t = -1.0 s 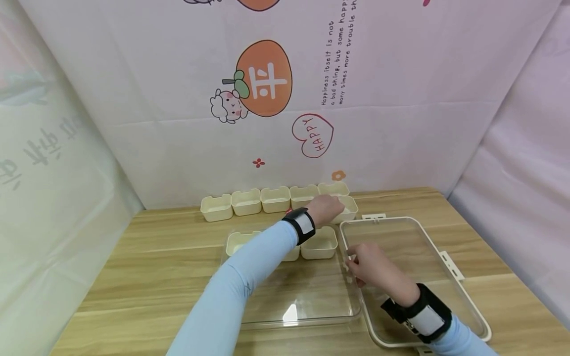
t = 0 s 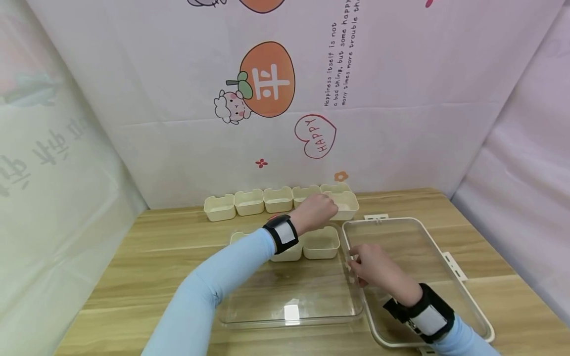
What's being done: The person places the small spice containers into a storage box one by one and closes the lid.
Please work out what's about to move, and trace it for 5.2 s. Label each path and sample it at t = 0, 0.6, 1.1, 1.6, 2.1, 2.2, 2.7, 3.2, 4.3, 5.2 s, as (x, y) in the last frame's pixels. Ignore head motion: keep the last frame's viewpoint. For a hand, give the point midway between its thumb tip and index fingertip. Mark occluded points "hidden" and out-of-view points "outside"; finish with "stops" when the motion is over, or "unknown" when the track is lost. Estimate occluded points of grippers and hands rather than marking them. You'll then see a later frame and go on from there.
small cream spice container: (343, 206) (334, 206) (324, 208) (312, 217) (302, 229) (300, 232) (290, 246) (278, 258) (256, 270) (249, 271)
left hand: (332, 213) (323, 215) (311, 217) (297, 228) (289, 240) (287, 242) (279, 258) (266, 271) (245, 281) (237, 284)

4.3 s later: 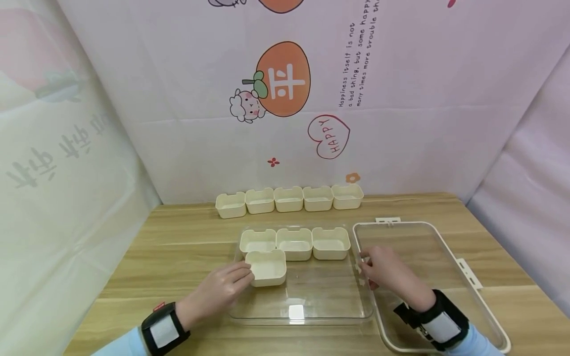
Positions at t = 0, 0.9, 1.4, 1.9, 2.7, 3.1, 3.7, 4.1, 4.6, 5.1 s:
left hand: (256, 279) (248, 281) (248, 281) (249, 280) (251, 276) (242, 254) (233, 224) (232, 215) (229, 208) (226, 209)

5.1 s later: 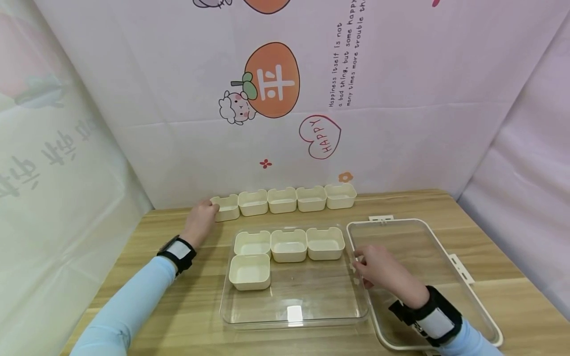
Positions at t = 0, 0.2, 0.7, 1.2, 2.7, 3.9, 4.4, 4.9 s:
small cream spice container: (225, 208) (225, 207) (225, 208) (226, 208) (222, 206) (245, 213) (255, 219) (267, 227)
left hand: (218, 212) (218, 212) (220, 212) (221, 213) (218, 214) (241, 223) (250, 230) (261, 240)

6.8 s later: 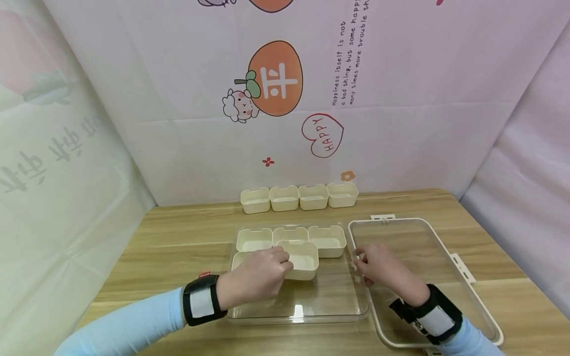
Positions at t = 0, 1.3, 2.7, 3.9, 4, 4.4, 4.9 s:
left hand: (285, 272) (285, 279) (285, 277) (282, 269) (281, 264) (272, 245) (261, 223)

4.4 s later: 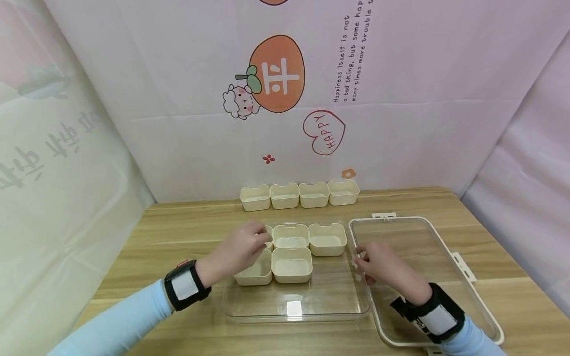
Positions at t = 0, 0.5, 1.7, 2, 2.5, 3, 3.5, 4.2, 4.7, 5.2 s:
small cream spice container: (255, 198) (255, 198) (256, 198) (257, 198) (257, 197) (256, 198) (257, 198) (255, 198) (259, 202) (268, 205)
left hand: (273, 244) (261, 221) (254, 206) (253, 205) (253, 203) (252, 204) (252, 204) (251, 205) (253, 209) (262, 211)

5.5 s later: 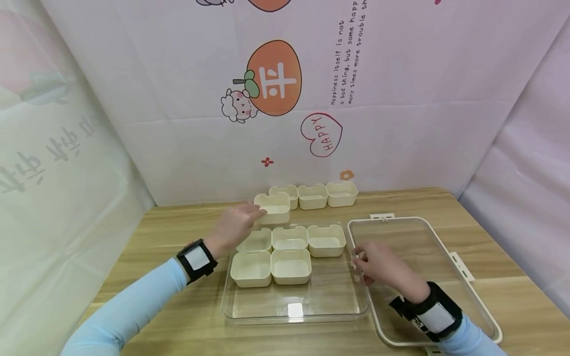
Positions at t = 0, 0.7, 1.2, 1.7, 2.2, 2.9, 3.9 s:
small cream spice container: (273, 209) (286, 216) (295, 225) (305, 232) (316, 239) (329, 246) (336, 259)
left hand: (265, 214) (276, 222) (286, 231) (297, 237) (308, 243) (321, 251) (321, 266)

